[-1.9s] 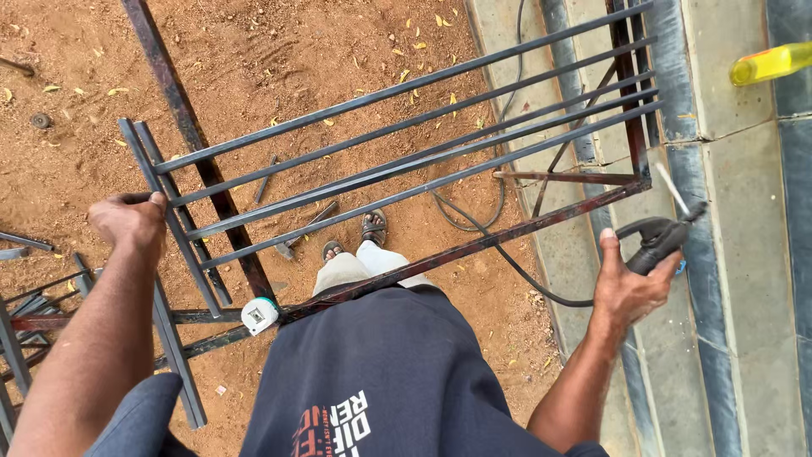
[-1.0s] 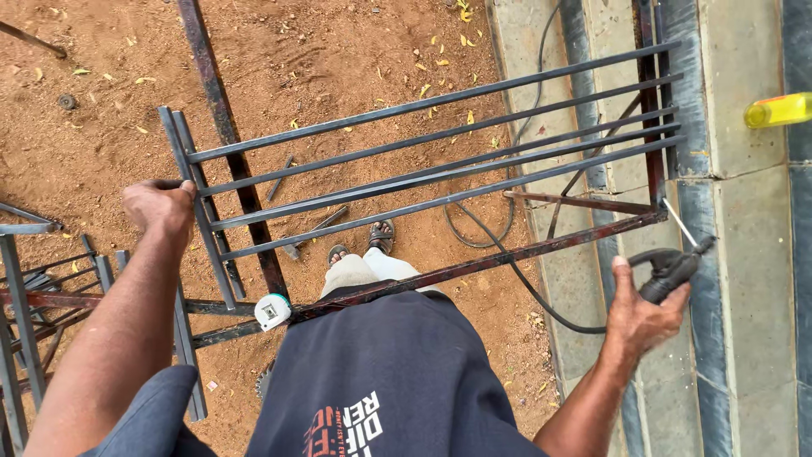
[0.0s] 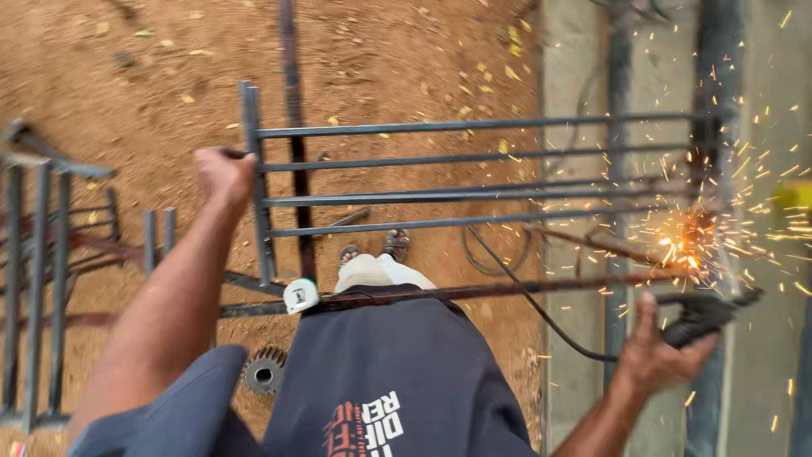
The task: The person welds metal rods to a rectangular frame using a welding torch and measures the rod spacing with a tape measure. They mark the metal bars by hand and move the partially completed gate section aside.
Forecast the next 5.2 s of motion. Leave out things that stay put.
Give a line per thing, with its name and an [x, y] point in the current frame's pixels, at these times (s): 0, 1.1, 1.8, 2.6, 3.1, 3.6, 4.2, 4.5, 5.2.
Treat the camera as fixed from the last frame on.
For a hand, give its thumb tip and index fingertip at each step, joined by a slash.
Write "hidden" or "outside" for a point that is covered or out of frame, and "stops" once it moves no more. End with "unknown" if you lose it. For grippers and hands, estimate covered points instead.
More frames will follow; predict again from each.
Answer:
black welding electrode holder: [695, 317] [350, 217] [343, 228] [340, 227] [422, 251] [618, 349] [735, 386] [728, 321] [707, 292]
bunch of long grey steel bars: [476, 193] [476, 193] [476, 193] [476, 193] [476, 193] [476, 193] [511, 208] [523, 206] [489, 206]
left hand: [254, 159]/[245, 160] [270, 162]/[271, 162] [278, 167]/[271, 168] [279, 164]/[272, 170] [269, 171]/[267, 174] [271, 164]/[256, 170] [485, 227]/[488, 211] [588, 218]/[590, 212] [568, 210]/[571, 201]
right hand: [644, 298]/[703, 306] [347, 267]/[380, 191] [341, 274]/[372, 196] [340, 276]/[364, 196] [409, 282]/[453, 223] [605, 343]/[624, 337] [697, 361]/[733, 373] [685, 302]/[718, 307] [650, 316]/[653, 319]

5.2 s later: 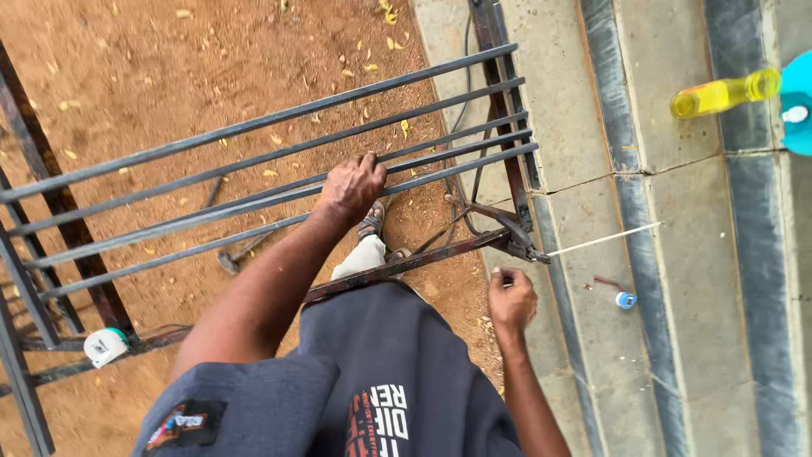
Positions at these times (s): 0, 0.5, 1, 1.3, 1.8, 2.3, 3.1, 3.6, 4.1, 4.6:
bunch of long grey steel bars: [282, 193] [295, 188] [311, 189] [329, 183] [326, 176] [323, 176] [310, 182] stops
left hand: [366, 177]/[370, 167] [369, 170]/[373, 164] [380, 164]/[381, 158] [304, 188]/[301, 188] [273, 198]/[266, 215] [268, 191]/[260, 205] [117, 242]/[117, 234] [100, 264]/[101, 233] [106, 269]/[108, 242] [174, 220]/[179, 219]
right hand: [497, 268]/[503, 270] [475, 169]/[479, 156] [460, 136]/[455, 130] [470, 134]/[461, 132] [473, 129]/[467, 125] [472, 127]/[464, 118] [479, 126]/[469, 116] [500, 120]/[493, 111] [508, 118]/[503, 114] [448, 140]/[441, 105]

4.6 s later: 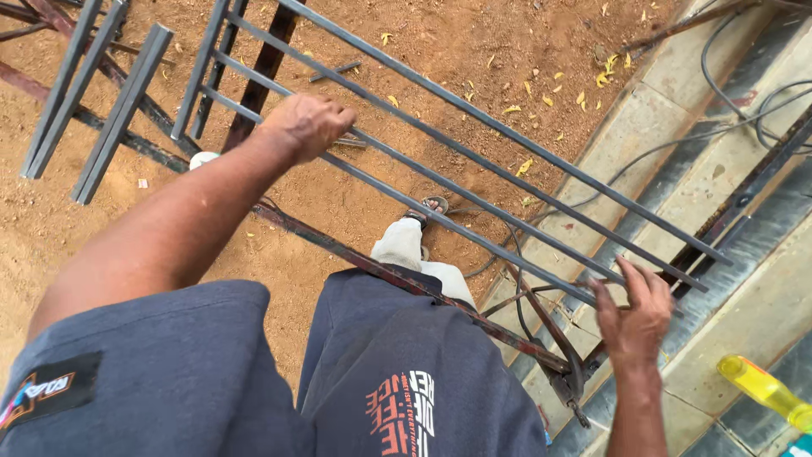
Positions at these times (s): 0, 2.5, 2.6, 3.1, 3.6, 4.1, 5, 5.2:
bunch of long grey steel bars: [444, 178] [490, 184] stops
left hand: [330, 120]/[330, 120] [303, 335]/[294, 320] [276, 324]/[267, 310] [322, 276]/[318, 270] [217, 152]/[198, 138] [230, 154]/[218, 138] [215, 152]/[203, 129] [208, 150]/[207, 136]

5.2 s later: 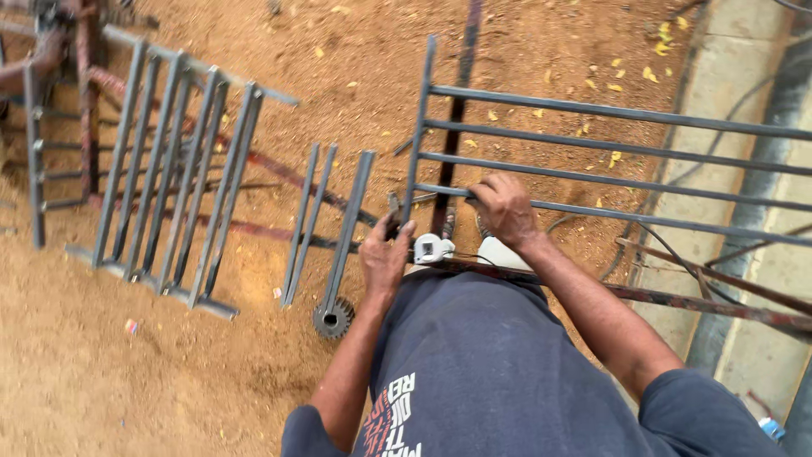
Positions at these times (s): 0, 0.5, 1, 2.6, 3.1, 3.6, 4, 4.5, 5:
left hand: [410, 226]/[396, 216] [457, 212]/[456, 185] [445, 195]/[445, 190] [475, 205]/[470, 194] [498, 202]/[505, 195] [506, 198]/[508, 194] [503, 197]/[505, 196] [489, 192]/[491, 195] [487, 194]/[489, 197]
right hand: [467, 200]/[472, 189] [483, 202]/[480, 191] [762, 236]/[758, 232] outside unknown

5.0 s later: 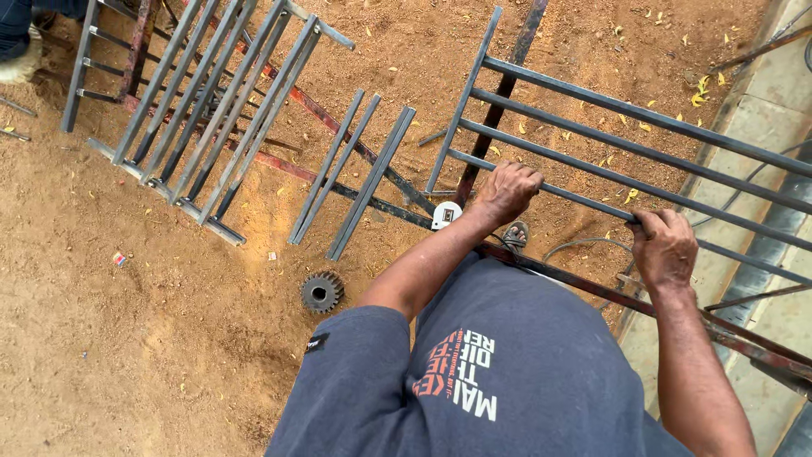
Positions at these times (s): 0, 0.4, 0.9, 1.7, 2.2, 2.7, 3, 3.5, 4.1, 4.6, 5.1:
L-shaped welded steel bar section: [660, 119] [660, 119] [660, 119] [639, 116] [647, 118] [651, 117] [658, 119] [691, 128] [690, 139] [697, 132] [796, 56]
left hand: [529, 181]/[531, 184] [527, 182]/[533, 180] [526, 185]/[525, 171] [434, 173]/[427, 171] [434, 173]/[425, 173] [435, 178]/[424, 175] [441, 180]/[423, 176] [443, 183]/[419, 170] [425, 183]/[412, 168] [430, 166]/[422, 166] [466, 72]/[452, 81]
right hand: [629, 221]/[636, 216] [623, 218]/[627, 212] [628, 216]/[624, 214] [634, 211]/[624, 211] [636, 212]/[625, 213] [633, 210]/[625, 211] [630, 210]/[625, 210] [643, 217]/[652, 205] [783, 166]/[785, 150] [766, 162]/[768, 161] outside

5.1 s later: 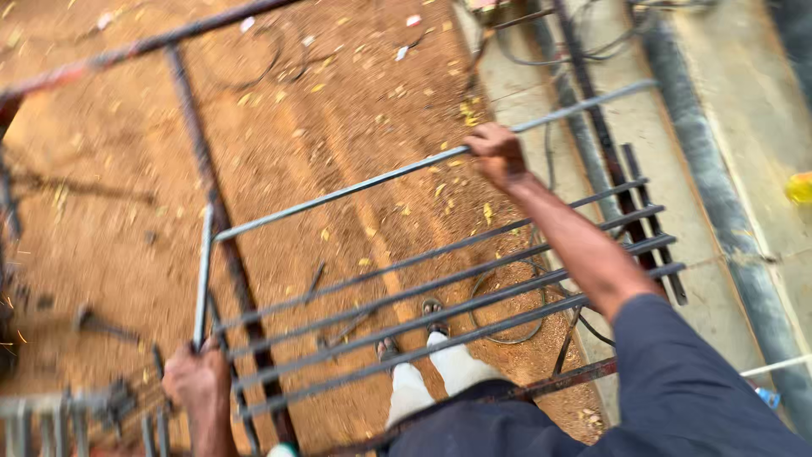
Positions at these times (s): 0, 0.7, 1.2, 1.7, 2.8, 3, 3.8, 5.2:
L-shaped welded steel bar section: [431, 160] [358, 156] [337, 166] [314, 200] stops
bunch of long grey steel bars: [457, 308] [457, 308] [457, 308] [441, 306] [450, 282] [451, 280] [516, 266] [474, 283]
left hand: [211, 341]/[209, 351] [217, 285]/[221, 300] [217, 312]/[226, 311] [343, 350]/[336, 342] [361, 340]/[352, 349] [364, 330]/[357, 335] [441, 316]/[439, 317] [424, 316]/[428, 314]
right hand: [474, 141]/[468, 142] [452, 118]/[443, 120] unknown

